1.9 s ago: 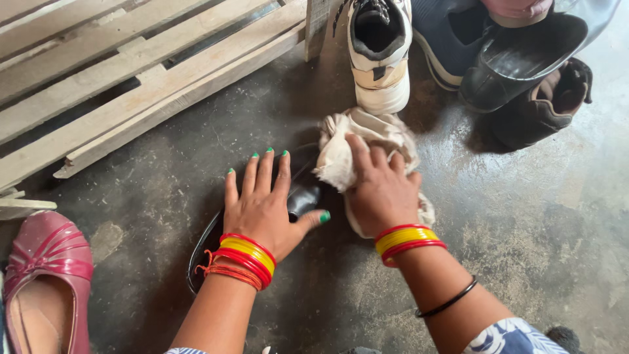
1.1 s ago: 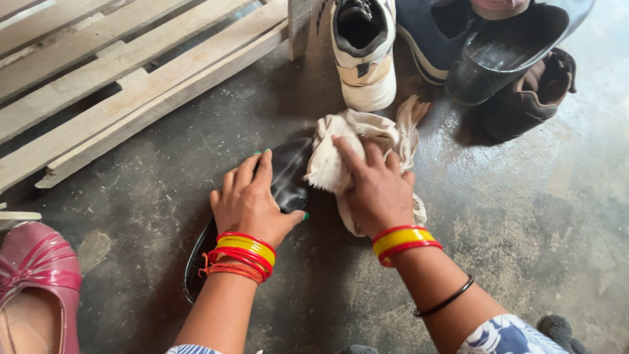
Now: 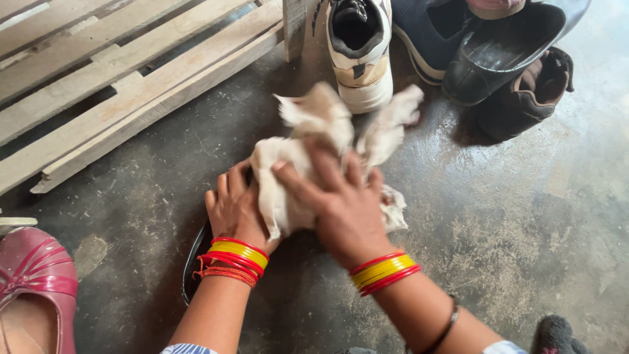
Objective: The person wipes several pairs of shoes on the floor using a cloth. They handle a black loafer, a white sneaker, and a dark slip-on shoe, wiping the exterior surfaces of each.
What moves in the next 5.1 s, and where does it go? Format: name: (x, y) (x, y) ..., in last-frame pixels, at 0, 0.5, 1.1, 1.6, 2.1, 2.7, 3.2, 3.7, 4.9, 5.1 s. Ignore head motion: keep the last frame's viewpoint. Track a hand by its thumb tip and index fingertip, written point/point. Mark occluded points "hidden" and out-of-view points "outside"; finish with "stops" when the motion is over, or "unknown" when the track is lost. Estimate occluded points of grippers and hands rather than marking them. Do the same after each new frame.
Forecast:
off-white cloth: (319, 162) (366, 162) (363, 169) (367, 175) (364, 174) (363, 168) (351, 176) (330, 178) (281, 190) (281, 189)
black leather loafer: (236, 228) (251, 217) (250, 217) (247, 232) (254, 226) (216, 234) (198, 243) (125, 271) (56, 301) (57, 303)
left hand: (287, 212)/(268, 160) (297, 218)/(259, 154) (299, 213)/(257, 153) (298, 227)/(256, 162) (296, 219)/(254, 156) (272, 222)/(215, 164) (252, 198)/(247, 151) (187, 228)/(168, 180) (142, 243)/(115, 206) (138, 245)/(113, 208)
right hand: (322, 202)/(280, 170) (362, 197)/(340, 145) (355, 219)/(332, 161) (334, 255)/(335, 176) (336, 253)/(330, 168) (334, 248)/(328, 166) (316, 252)/(316, 166) (301, 263)/(292, 173) (262, 290)/(240, 193) (262, 289)/(241, 194)

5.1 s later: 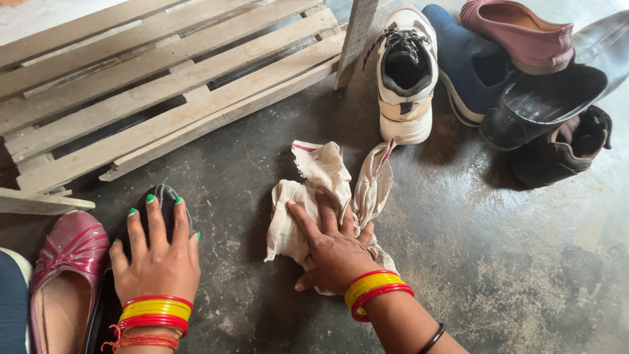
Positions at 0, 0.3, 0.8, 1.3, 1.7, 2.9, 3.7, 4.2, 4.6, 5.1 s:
off-white cloth: (326, 205) (314, 206) (273, 222) (274, 221) (267, 220) (268, 217) (339, 197) (414, 202) (452, 182) (493, 224)
black leather loafer: (145, 273) (139, 273) (124, 285) (82, 294) (82, 295) (87, 257) stops
left hand: (193, 238)/(178, 202) (184, 237)/(166, 202) (169, 246)/(148, 210) (128, 256)/(102, 222) (128, 254)/(102, 222) (221, 261)/(196, 225) (214, 268)/(197, 232) (212, 265)/(194, 229) (218, 261)/(197, 227) (238, 260)/(212, 225)
right hand: (299, 294)/(289, 205) (278, 290)/(275, 201) (255, 328)/(231, 228) (255, 328)/(231, 229) (256, 320)/(220, 232) (252, 310)/(220, 235) (363, 247)/(314, 220) (451, 246)/(387, 226) (470, 238)/(413, 201) (487, 279)/(462, 217)

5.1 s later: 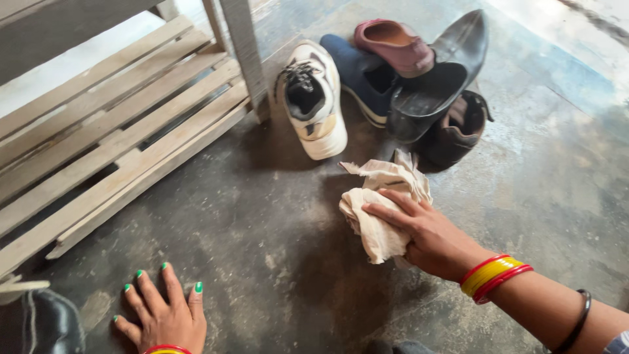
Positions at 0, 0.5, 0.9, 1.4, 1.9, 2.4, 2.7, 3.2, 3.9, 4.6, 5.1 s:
off-white cloth: (385, 205) (438, 195) (444, 192) (448, 190) (465, 191) (464, 193) (459, 205) (450, 211) (461, 197) (457, 189) (450, 180)
left hand: (198, 286)/(169, 261) (292, 256)/(304, 217) (284, 263)/(313, 229) (354, 246)/(364, 218) (340, 259)/(353, 226) (356, 250)/(358, 211) (362, 264)/(353, 219) (352, 285)/(347, 218) (353, 281)/(349, 216) (348, 273)/(346, 211) (357, 248)/(342, 169)
right hand: (393, 249)/(359, 205) (416, 239)/(383, 196) (411, 231)/(383, 194) (408, 230)/(389, 194) (419, 232)/(407, 191) (424, 232)/(410, 191) (405, 248)/(400, 198) (437, 249)/(401, 204) (440, 237)/(405, 192) (421, 212)/(400, 180) (405, 228)/(400, 173)

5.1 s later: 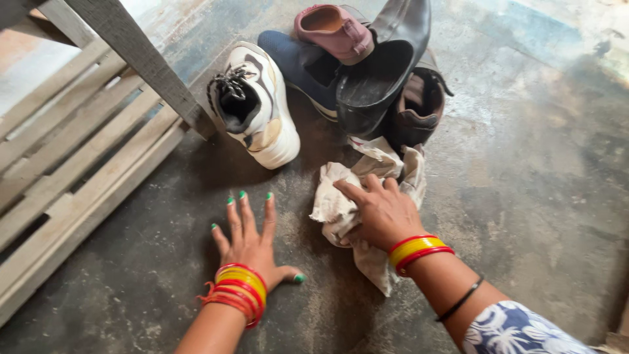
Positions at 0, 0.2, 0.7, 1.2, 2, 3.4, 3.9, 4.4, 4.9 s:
off-white cloth: (364, 200) (365, 193) (356, 192) (371, 198) (371, 198) (354, 196) (284, 185) (334, 201) (251, 151)
white sneaker with black laces: (255, 104) (255, 104) (255, 104) (255, 99) (264, 142) (243, 218) (213, 237) (213, 241) (211, 242)
left hand: (301, 276)/(270, 190) (305, 227)/(280, 161) (291, 195)/(286, 150) (282, 162)/(283, 121) (286, 172)/(265, 118) (269, 229)/(228, 183) (223, 231)/(176, 203) (219, 224)/(181, 197) (217, 225)/(181, 197)
right hand: (350, 243)/(335, 181) (350, 241)/(339, 178) (325, 209)/(333, 143) (349, 155)/(356, 110) (293, 176)/(281, 131) (330, 220)/(301, 198) (273, 204)/(262, 194) (310, 227)/(295, 205) (272, 176)/(263, 132)

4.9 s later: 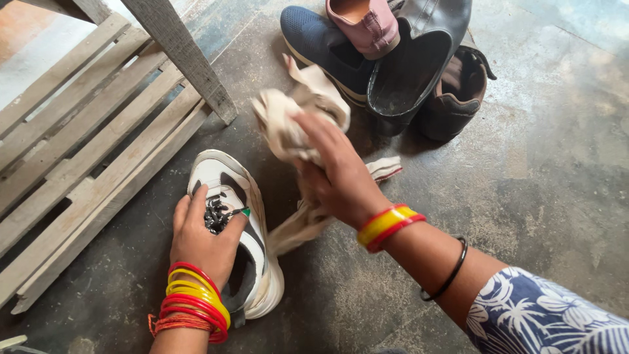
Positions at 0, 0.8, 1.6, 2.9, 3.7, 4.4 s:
off-white cloth: (310, 138) (331, 171) (270, 184) (277, 175) (282, 189) (251, 199)
white sneaker with black laces: (232, 232) (275, 240) (273, 258) (271, 249) (273, 247) (274, 265)
left hand: (241, 215)/(203, 185) (269, 248)/(229, 203) (258, 262)/(246, 231) (259, 264)/(256, 237) (262, 257)/(249, 230) (262, 261)/(253, 229)
right hand: (303, 165)/(295, 116) (330, 222)/(303, 173) (255, 243)/(237, 205) (278, 211)/(268, 158) (279, 202)/(270, 162) (252, 229)/(240, 178)

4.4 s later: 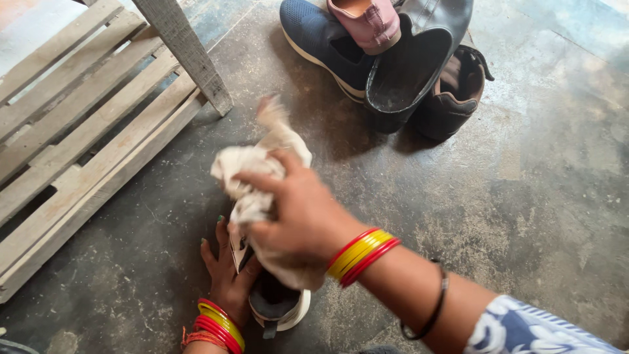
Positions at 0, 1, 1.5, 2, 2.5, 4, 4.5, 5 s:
off-white cloth: (260, 192) (320, 181) (271, 190) (304, 193) (282, 179) (265, 200) (292, 196) (327, 200)
white sneaker with black laces: (270, 261) (269, 238) (266, 243) (265, 237) (267, 244) (263, 252) (264, 240) (267, 238)
right hand: (251, 223)/(239, 171) (301, 192)/(300, 144) (268, 218)/(252, 169) (294, 203)/(292, 157) (278, 211)/(263, 157) (257, 233)/(236, 182) (282, 207)/(277, 157) (317, 215)/(312, 168)

